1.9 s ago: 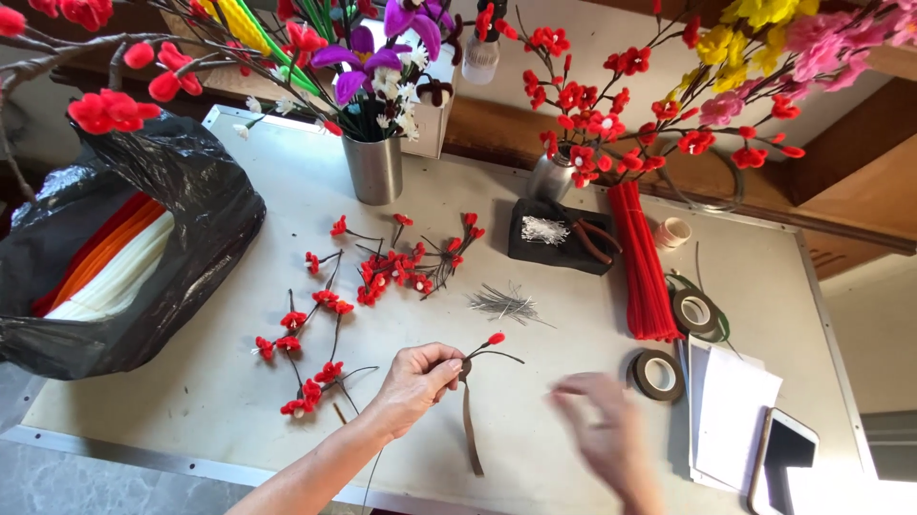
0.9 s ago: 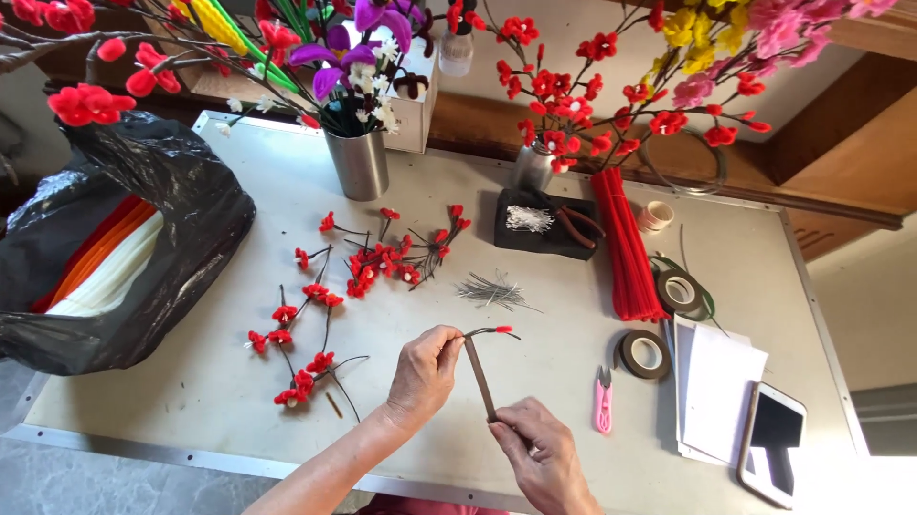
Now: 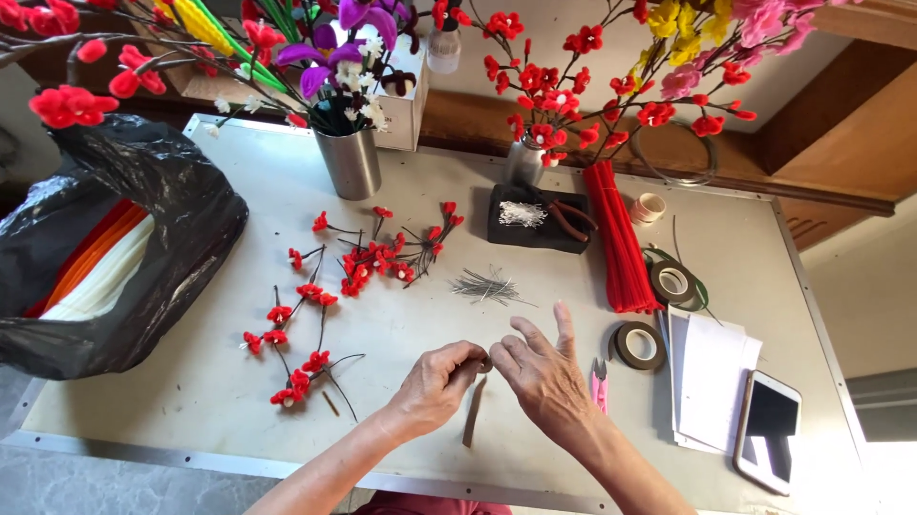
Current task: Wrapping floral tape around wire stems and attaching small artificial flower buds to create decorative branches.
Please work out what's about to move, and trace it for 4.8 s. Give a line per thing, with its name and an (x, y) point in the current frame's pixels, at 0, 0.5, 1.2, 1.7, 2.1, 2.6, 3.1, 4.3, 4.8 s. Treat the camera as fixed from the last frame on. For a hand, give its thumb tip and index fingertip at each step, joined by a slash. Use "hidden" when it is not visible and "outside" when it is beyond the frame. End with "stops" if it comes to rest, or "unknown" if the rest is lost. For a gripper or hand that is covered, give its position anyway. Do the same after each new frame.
wire stem with red buds: (484, 362) (482, 358) (460, 312) (499, 388) (520, 423) (498, 357) (445, 288) (486, 326) (535, 444)
strip of brown floral tape: (473, 411) (474, 408) (476, 358) (529, 395) (522, 412) (479, 413) (489, 347) (534, 415) (495, 409)
left hand: (474, 365)/(484, 370) (464, 363)/(474, 366) (444, 322)/(451, 324) (480, 397)/(487, 401) (490, 437)/(517, 418) (480, 366)/(496, 361) (434, 301)/(446, 293) (466, 336)/(472, 340) (511, 470)/(530, 437)
right hand: (521, 354)/(503, 357) (514, 356)/(501, 352) (482, 373)/(473, 368) (505, 355)/(496, 370) (497, 375)/(485, 384) (570, 339)/(556, 313) (530, 405)/(514, 410) outside/(549, 501) (477, 359)/(466, 368)

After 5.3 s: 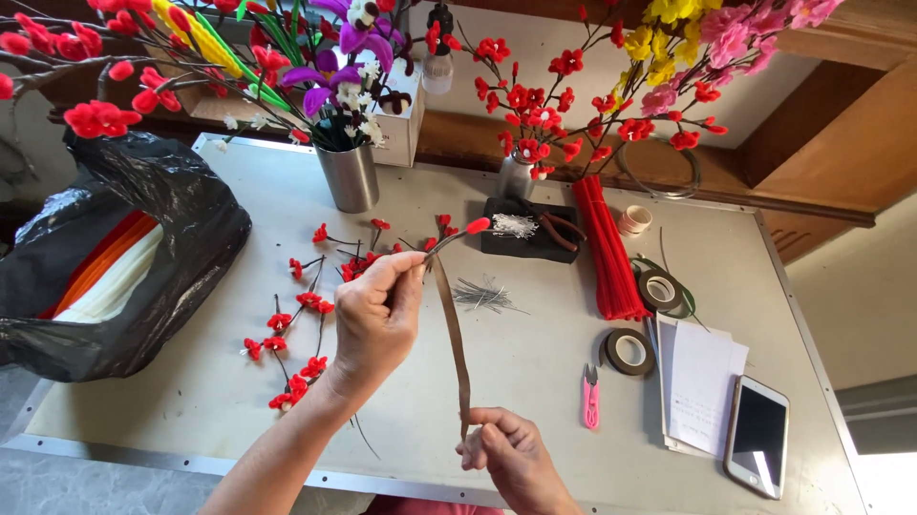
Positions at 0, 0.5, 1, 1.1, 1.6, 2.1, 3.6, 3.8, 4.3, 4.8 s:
wire stem with red buds: (431, 253) (479, 300) (469, 298) (493, 342) (497, 378) (447, 386) (435, 352) (439, 351) (447, 354) (446, 358)
strip of brown floral tape: (456, 340) (472, 340) (498, 408) (521, 418) (472, 422) (433, 424) (402, 429) (406, 426) (429, 404) (435, 400)
left hand: (418, 270)/(424, 263) (458, 307)/(469, 305) (442, 304)/(449, 322) (471, 349)/(476, 357) (476, 390)/(488, 372) (435, 388)/(439, 399) (427, 356)/(432, 352) (433, 356)/(437, 354) (431, 359)/(443, 345) (442, 373)/(443, 365)
right hand: (483, 426)/(463, 414) (460, 336)/(471, 293) (504, 506)/(516, 495) (538, 492)/(512, 471) (465, 407)/(463, 422) (481, 331)/(475, 326) (456, 355)/(446, 337) (454, 366)/(449, 335) (457, 349)/(453, 345) (463, 348)/(458, 345)

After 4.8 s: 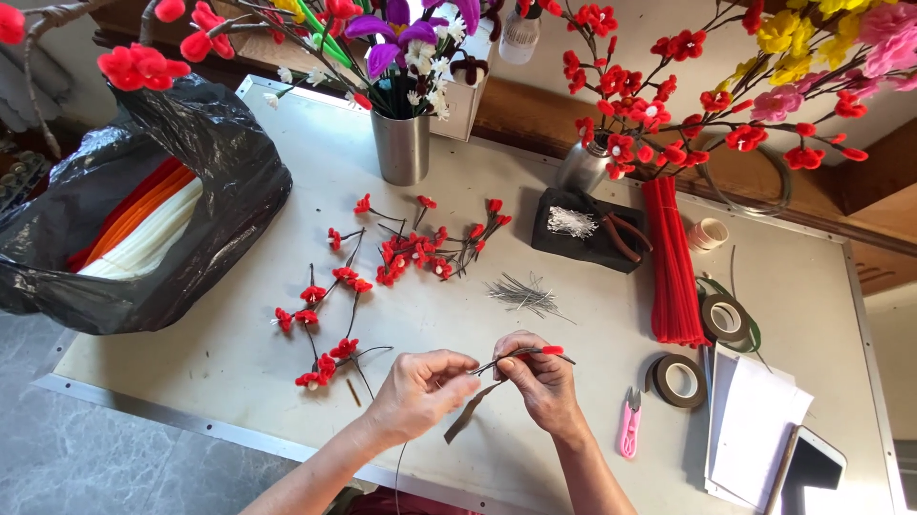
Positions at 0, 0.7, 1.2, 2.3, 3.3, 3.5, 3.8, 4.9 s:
wire stem with red buds: (484, 368) (483, 354) (491, 361) (480, 324) outside (477, 397) (488, 263) (526, 245)
strip of brown floral tape: (467, 412) (482, 402) (509, 396) (495, 363) outside (483, 434) (511, 327) hidden
left hand: (478, 383)/(478, 372) (474, 366)/(478, 375) (481, 372)/(480, 387) (468, 340)/(472, 350) outside (448, 403)/(434, 437) (440, 275)/(456, 287) (509, 250)/(520, 246)
right hand: (504, 360)/(499, 356) (514, 358)/(500, 341) (522, 347)/(514, 341) (500, 385)/(481, 368) (490, 496)/(460, 472) (487, 474)/(471, 442) (523, 379)/(513, 391) (524, 294)/(504, 278)

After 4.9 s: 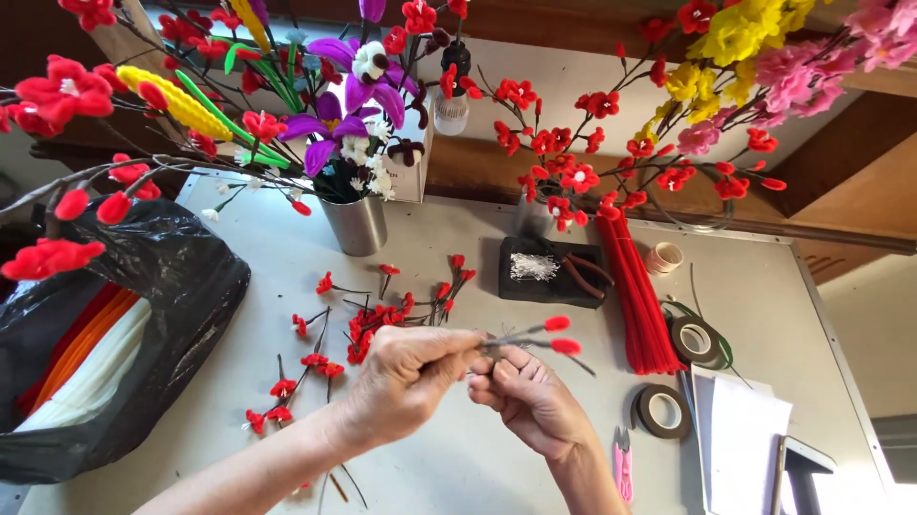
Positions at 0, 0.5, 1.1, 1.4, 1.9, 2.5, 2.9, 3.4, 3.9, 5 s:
wire stem with red buds: (487, 343) (484, 344) (512, 363) (543, 451) (530, 375) (541, 424) (549, 450) (527, 350) (498, 314) (560, 444)
strip of brown floral tape: hidden hidden (507, 403) (527, 408) (534, 400) (544, 389) (531, 411) (503, 398) (513, 361) hidden
left hand: (470, 353)/(481, 344) (469, 353)/(474, 363) (485, 373)/(497, 363) (514, 456)/(529, 447) (517, 382)/(522, 392) (518, 423)/(524, 412) (526, 447)/(541, 438) (514, 358)/(523, 368) (481, 323)/(489, 324) (526, 432)/(531, 448)
right hand: (498, 373)/(477, 355) (522, 383)/(536, 338) (518, 471)/(495, 436) (573, 300)/(550, 292) (514, 412)/(498, 367) (546, 355)/(529, 372) (522, 373)/(512, 393) (550, 370)/(535, 335) (526, 415)/(513, 393) (531, 363)/(507, 363)

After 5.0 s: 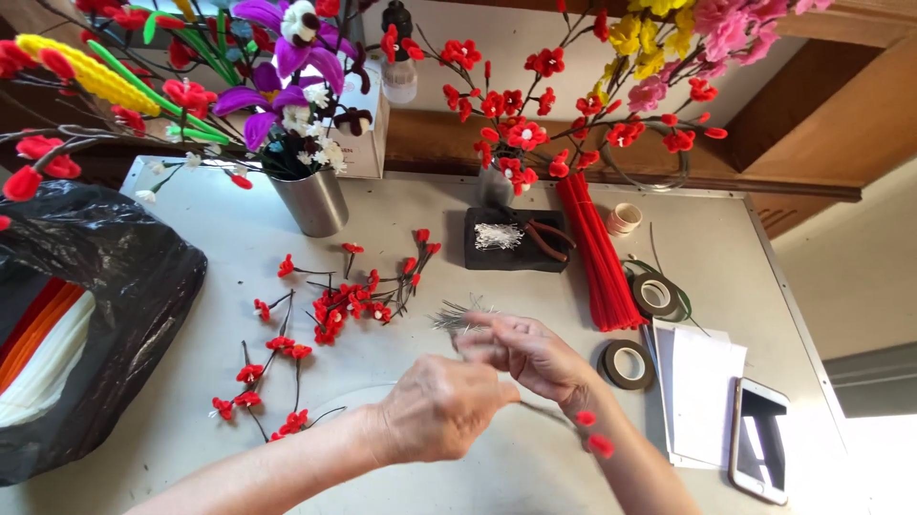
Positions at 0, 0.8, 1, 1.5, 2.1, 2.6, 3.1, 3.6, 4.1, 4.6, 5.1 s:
wire stem with red buds: (519, 401) (468, 308) (515, 408) (487, 324) (448, 287) (511, 420) (479, 319) (454, 314) (510, 406) (480, 324) (451, 309)
strip of brown floral tape: hidden (481, 357) (508, 374) (479, 355) (467, 349) (466, 351) (477, 355) (470, 365) (476, 344) (481, 357) (470, 357)
left hand: (486, 393)/(491, 408) (445, 324)/(450, 326) (496, 407)/(500, 394) (466, 333)/(481, 342) (429, 298)/(432, 293) (493, 417)/(508, 416) (466, 324)/(474, 330) (430, 322)/(439, 329) (487, 403)/(498, 400) (470, 329)/(477, 338) (438, 313)/(442, 317)
right hand: (493, 330)/(472, 332) (486, 405)/(464, 407) (493, 310)/(474, 326) (499, 311)/(489, 290) (480, 413)/(464, 411) (471, 354)/(454, 366) (494, 370)/(479, 337) (481, 415)/(476, 438) (486, 345)/(469, 356) (494, 370)/(485, 326) (480, 409)/(473, 403)

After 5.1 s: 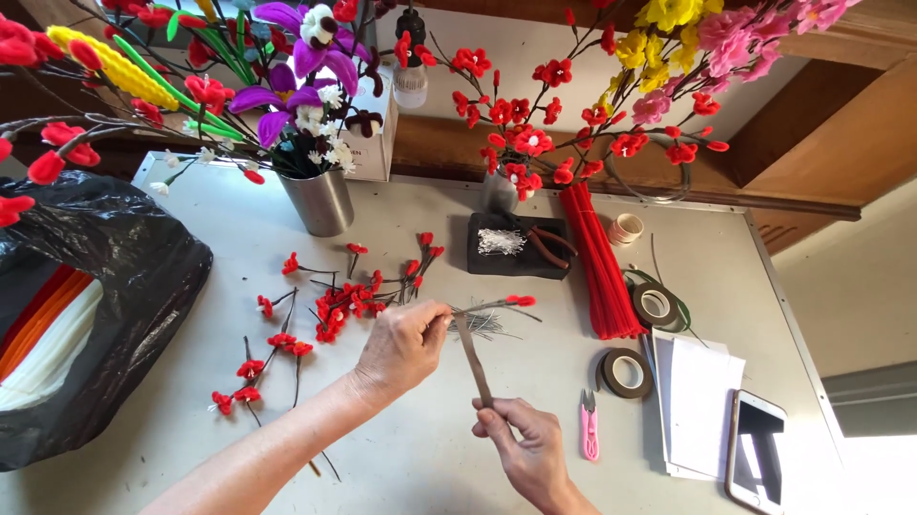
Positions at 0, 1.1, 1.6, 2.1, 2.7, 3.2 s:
wire stem with red buds: (457, 313) (489, 332) (473, 322) (532, 425) (490, 323) (497, 368)
strip of brown floral tape: (474, 362) (492, 364) (496, 367) (512, 387) (495, 348) (510, 367)
left hand: (444, 317)/(448, 321) (477, 342)/(489, 342) (451, 330)/(454, 342) (516, 427)/(518, 417) (480, 331)/(489, 329) (474, 369)/(478, 381)
right hand: (483, 414)/(476, 409) (545, 346)/(536, 310) (513, 407)/(503, 420) (519, 333)/(506, 354) (493, 375)/(489, 345) (518, 375)/(518, 384)

